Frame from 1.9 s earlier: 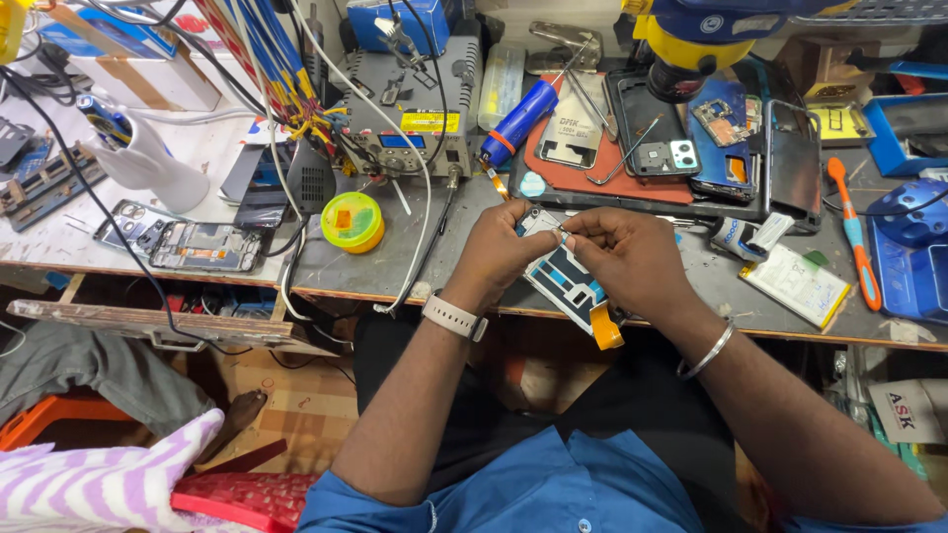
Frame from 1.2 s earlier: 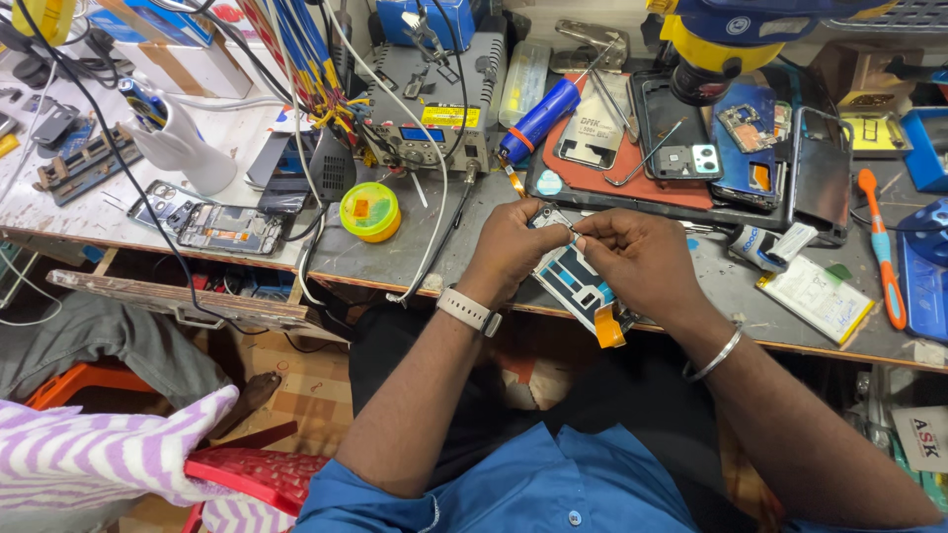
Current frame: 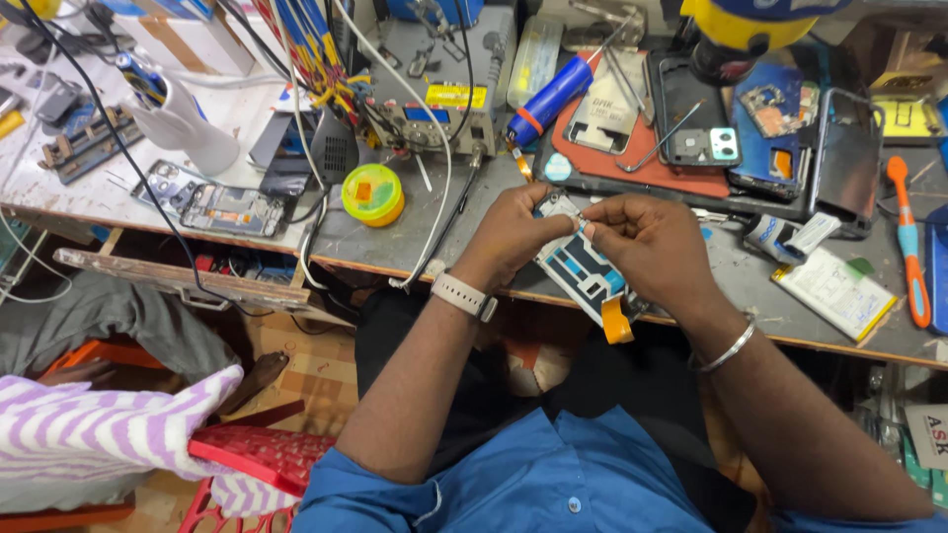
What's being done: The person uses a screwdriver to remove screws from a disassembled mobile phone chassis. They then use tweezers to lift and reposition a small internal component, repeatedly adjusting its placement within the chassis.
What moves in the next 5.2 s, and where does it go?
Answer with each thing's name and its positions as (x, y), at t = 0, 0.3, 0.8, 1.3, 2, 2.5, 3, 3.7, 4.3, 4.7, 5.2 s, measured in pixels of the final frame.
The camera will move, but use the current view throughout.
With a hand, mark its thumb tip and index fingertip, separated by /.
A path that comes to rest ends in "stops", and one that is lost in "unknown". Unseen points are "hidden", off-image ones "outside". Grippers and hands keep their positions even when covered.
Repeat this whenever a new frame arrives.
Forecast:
phone chassis with orange flex cable: (582, 264) (582, 264) (587, 268) (584, 265) (588, 264) (586, 246) (545, 247) (530, 249) (538, 249) (549, 260) (547, 263)
left hand: (575, 225)/(572, 218) (573, 225)/(571, 220) (576, 224)/(576, 217) (576, 223)/(574, 220) (577, 211)/(578, 209) (568, 260)/(563, 209) (525, 250)/(529, 197) (506, 250)/(515, 192) (516, 249)/(525, 188) (532, 255)/(543, 196) (533, 257)/(540, 196)
right hand: (587, 230)/(583, 218) (588, 234)/(584, 223) (590, 232)/(584, 220) (590, 232)/(588, 219) (593, 228)/(590, 215) (610, 217)/(612, 201) (707, 215)/(706, 209) (657, 285)/(670, 265) (640, 267)/(654, 257) (651, 235)/(643, 224) (545, 202)/(544, 185)

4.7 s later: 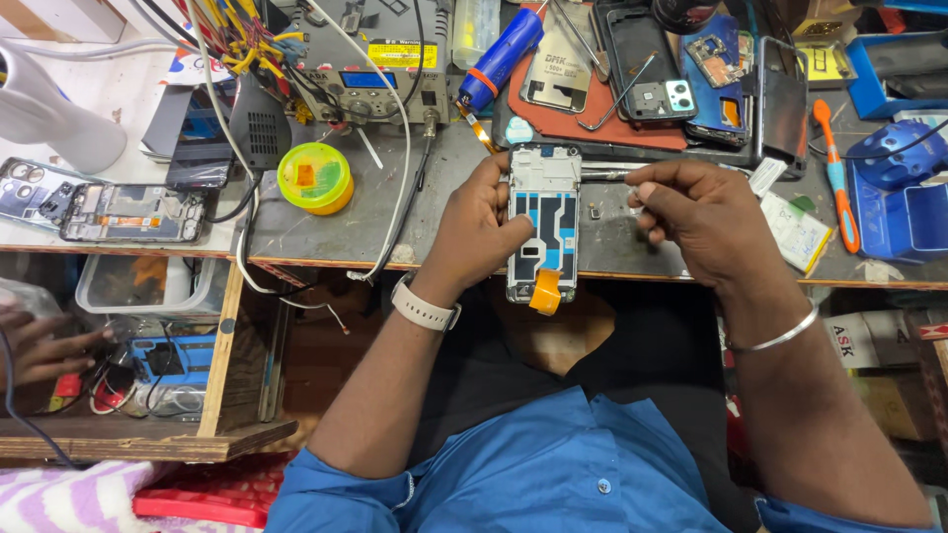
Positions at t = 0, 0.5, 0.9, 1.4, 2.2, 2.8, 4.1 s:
right hand: (642, 187)/(630, 178) (543, 163)/(541, 144) (528, 171)/(526, 146) (537, 157)/(537, 143) (543, 160)/(548, 155) (618, 211)/(627, 198) (727, 149)/(732, 138)

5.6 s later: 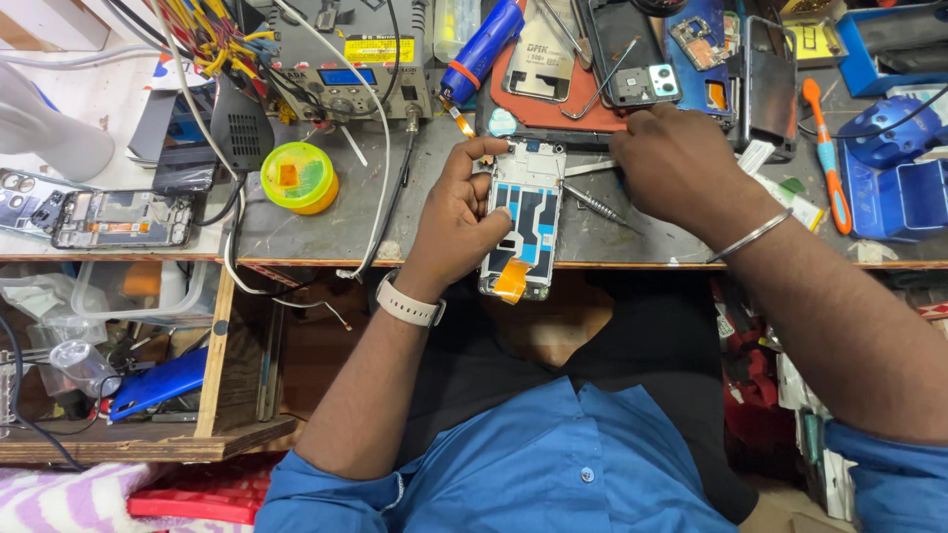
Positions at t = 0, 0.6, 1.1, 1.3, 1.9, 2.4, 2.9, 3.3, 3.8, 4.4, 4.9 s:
metal tweezers: (600, 166) (672, 125) (657, 147) (656, 149) (649, 145) (648, 155) (651, 171) (652, 164) (659, 154) (659, 151) (696, 119)
right hand: (637, 160)/(635, 156) (666, 170)/(669, 149) (596, 159)/(604, 136) (601, 163)/(602, 141) (593, 162)/(591, 143) (592, 167)/(586, 148) (586, 177)/(583, 162) (590, 175)/(586, 160) (604, 165)/(598, 152) (607, 160)/(602, 145) (661, 116)/(641, 109)

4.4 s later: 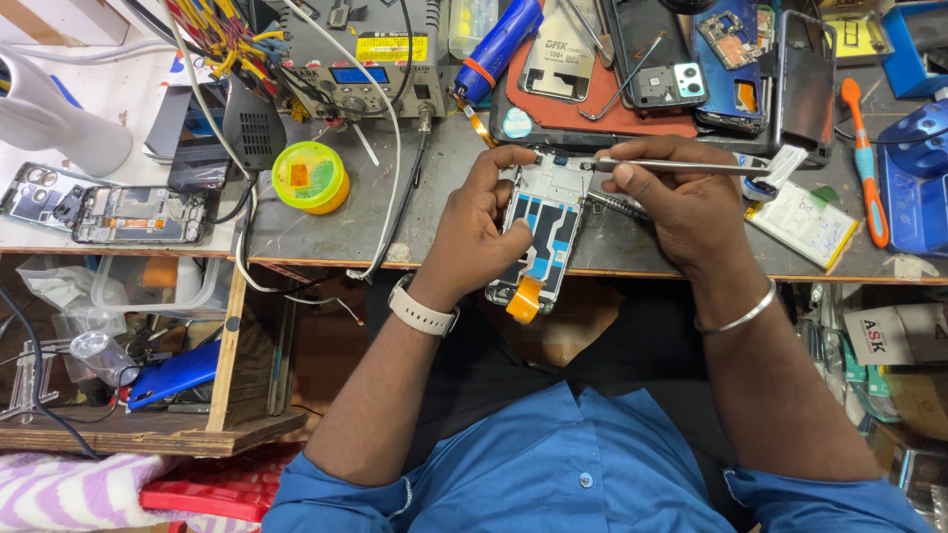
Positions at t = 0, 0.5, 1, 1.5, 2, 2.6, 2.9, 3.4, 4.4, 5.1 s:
metal tweezers: (678, 166) (719, 137) (661, 157) (623, 142) (621, 157) (684, 157) (663, 198) (681, 180) (661, 190) (660, 192)
right hand: (623, 168)/(619, 152) (682, 125)/(662, 116) (612, 145)/(605, 127) (570, 155)/(570, 135) (571, 163)/(573, 144) (637, 132)/(631, 102) (620, 182)/(621, 157) (622, 176)/(628, 156) (598, 182)/(601, 163) (597, 182)/(598, 163)

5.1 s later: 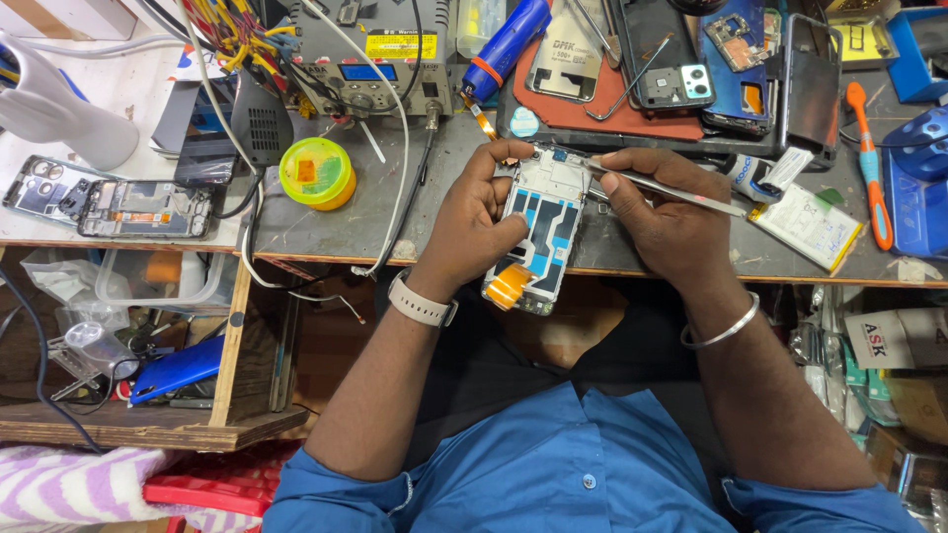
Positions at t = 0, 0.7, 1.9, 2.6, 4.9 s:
phone chassis with orange flex cable: (538, 228) (539, 230) (538, 231) (540, 232) (553, 208)
metal tweezers: (667, 191) (666, 190) (673, 188) (670, 190) (647, 167)
left hand: (520, 220)/(528, 150) (521, 221)/(529, 151) (522, 223)/(533, 153) (523, 225)/(533, 156) (573, 200)/(586, 146)

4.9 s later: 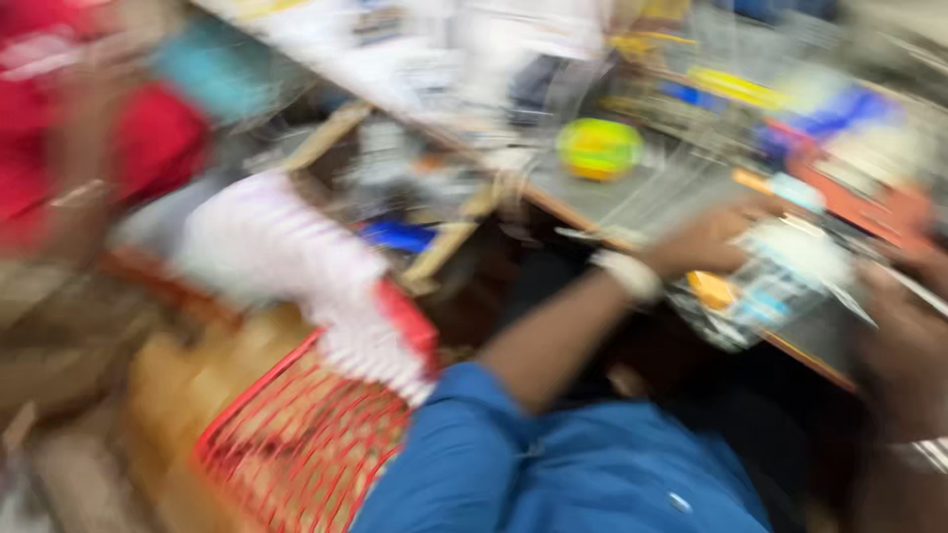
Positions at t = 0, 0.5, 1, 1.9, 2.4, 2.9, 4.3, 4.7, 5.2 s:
phone chassis with orange flex cable: (770, 278) (734, 289) (732, 286) (733, 288) (734, 289) (733, 289) (733, 290) (730, 288) (722, 278)
metal tweezers: (907, 284) (907, 323) (907, 321) (912, 330) (914, 332) (911, 329) (907, 319) outside outside
left hand: (797, 281)/(843, 242) (726, 276)/(783, 235) (724, 272)/(782, 229) (724, 272)/(780, 232) (723, 273)/(783, 233) (721, 273)/(780, 231) (723, 273)/(783, 235) (723, 271)/(777, 226) (710, 261)/(766, 214)
right hand: (848, 265)/(856, 258) (840, 282)/(852, 272) (840, 284)/(848, 272) (833, 286)/(843, 274) (833, 289)/(840, 275) (834, 286)/(840, 273) (840, 283)/(846, 267) outside (946, 296)/outside

